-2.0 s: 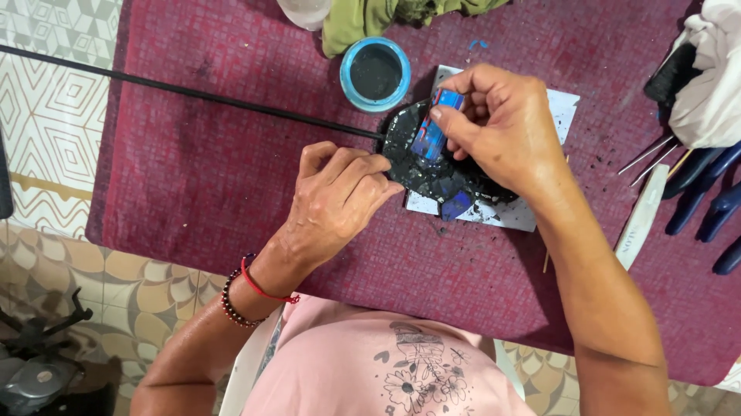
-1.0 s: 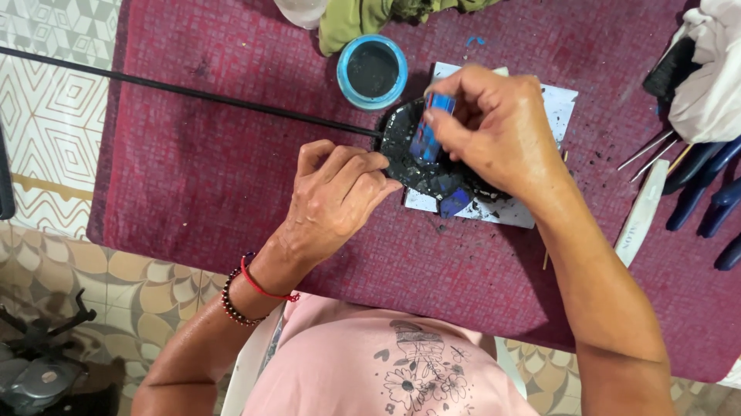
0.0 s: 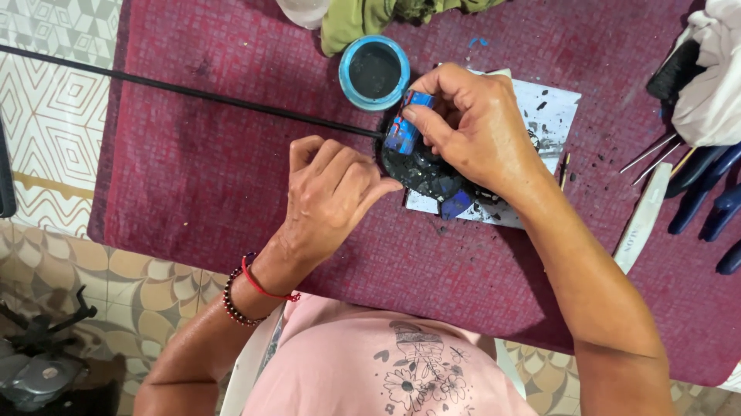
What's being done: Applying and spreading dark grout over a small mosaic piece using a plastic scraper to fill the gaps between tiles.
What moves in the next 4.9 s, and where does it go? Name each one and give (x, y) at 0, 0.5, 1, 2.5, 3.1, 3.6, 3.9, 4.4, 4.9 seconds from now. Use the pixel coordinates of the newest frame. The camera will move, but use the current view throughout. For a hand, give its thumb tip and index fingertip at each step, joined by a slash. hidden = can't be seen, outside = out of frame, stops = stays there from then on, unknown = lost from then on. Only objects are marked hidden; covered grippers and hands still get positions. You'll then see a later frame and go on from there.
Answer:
small blue and grey plastic scraper: (409, 122) (411, 121) (410, 125) (418, 201) (409, 192) (408, 192) (415, 200) (420, 200) (402, 182)
left hand: (404, 178)/(369, 185) (402, 183)/(370, 172) (407, 157)/(370, 161) (367, 134)/(381, 132) (364, 129)/(383, 130) stops
right hand: (407, 110)/(415, 109) (409, 110)/(418, 106) (415, 105)/(411, 95) (429, 223)/(440, 227) (417, 211)/(427, 219) (416, 216)/(424, 222) (426, 227)/(436, 231) (431, 219)/(440, 225) (411, 203)/(417, 206)

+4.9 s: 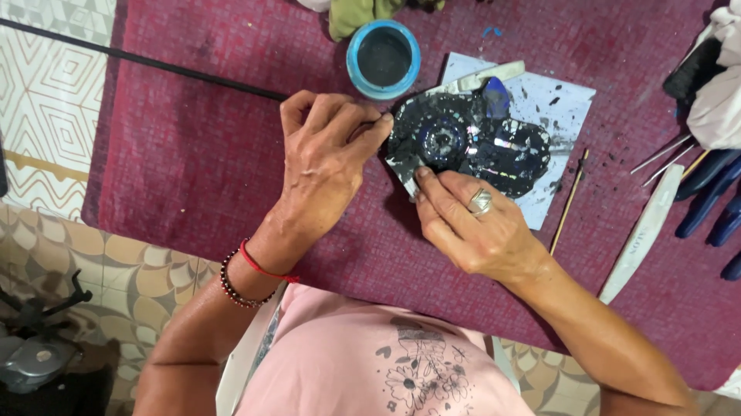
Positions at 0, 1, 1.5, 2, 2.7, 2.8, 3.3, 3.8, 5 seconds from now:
small blue and grey plastic scraper: (409, 174) (408, 161) (414, 128) (459, 60) (439, 192) (434, 185) (448, 197) (460, 193) (448, 138)
left hand: (371, 118)/(390, 122) (374, 133)/(394, 125) (344, 116)/(375, 101) (338, 129)/(373, 99) (373, 145)/(411, 123) (376, 146)/(410, 123) (379, 149)/(417, 131) (379, 151)/(420, 132) (373, 124)/(383, 97)
right hand: (417, 197)/(423, 200) (407, 183)/(416, 186) (438, 148)/(423, 153) (481, 68)/(488, 63) (445, 217)/(442, 214) (439, 210)/(442, 206) (447, 228)/(448, 227) (455, 218)/(460, 223) (461, 169)/(462, 171)

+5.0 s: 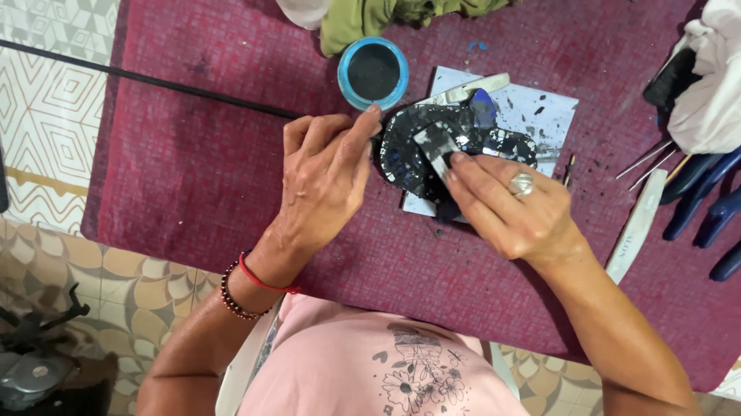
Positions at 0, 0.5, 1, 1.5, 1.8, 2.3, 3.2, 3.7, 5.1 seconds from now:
small blue and grey plastic scraper: (438, 149) (416, 152) (403, 164) (398, 164) (400, 164) (398, 162) (428, 101) (425, 106) (478, 136)
left hand: (365, 136)/(373, 111) (358, 139)/(376, 141) (358, 141)/(375, 146) (360, 142)/(377, 150) (359, 141)/(376, 149) (358, 143)/(372, 148) (376, 152)/(384, 146) (353, 155)/(380, 141) (352, 155)/(386, 147)
right hand: (451, 178)/(451, 181) (428, 190)/(432, 188) (404, 193)/(413, 199) (396, 205)/(404, 203) (400, 195)/(404, 196) (400, 204)/(402, 195) (428, 94)/(447, 77) (428, 102)/(442, 86) (480, 133)/(495, 109)

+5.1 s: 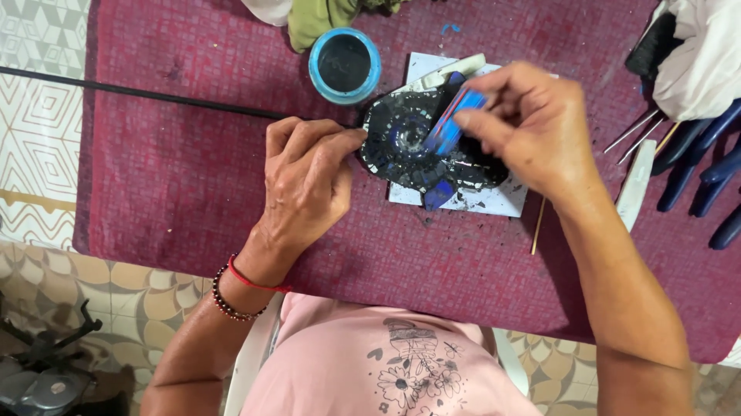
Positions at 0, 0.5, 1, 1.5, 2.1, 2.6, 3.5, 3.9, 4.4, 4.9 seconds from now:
small blue and grey plastic scraper: (455, 120) (471, 122) (482, 129) (501, 138) (531, 148) (543, 139) (488, 67) (463, 80) (462, 67) (448, 62)
right hand: (457, 116)/(469, 91) (472, 115)/(488, 92) (485, 123)/(502, 101) (504, 134)/(521, 112) (538, 142)/(559, 124) (552, 130)/(577, 117) (487, 55)/(511, 33) (461, 70)/(472, 46) (459, 62)/(473, 36) (445, 56)/(462, 31)

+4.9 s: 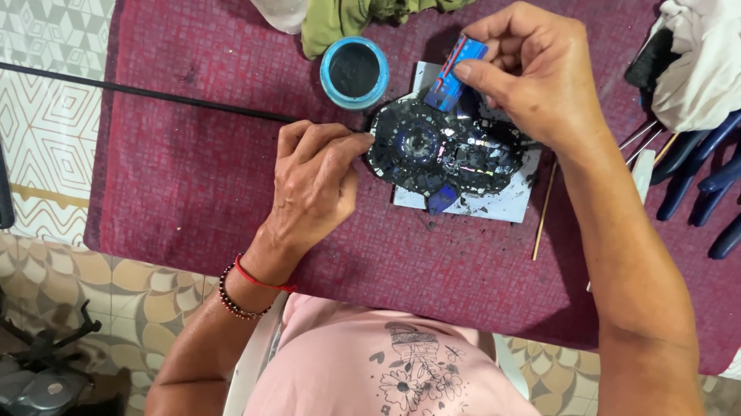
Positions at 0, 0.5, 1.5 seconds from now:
small blue and grey plastic scraper: (455, 73) (452, 78) (417, 78)
right hand: (453, 67)/(469, 43) (447, 70)/(456, 46) (414, 72)/(417, 47)

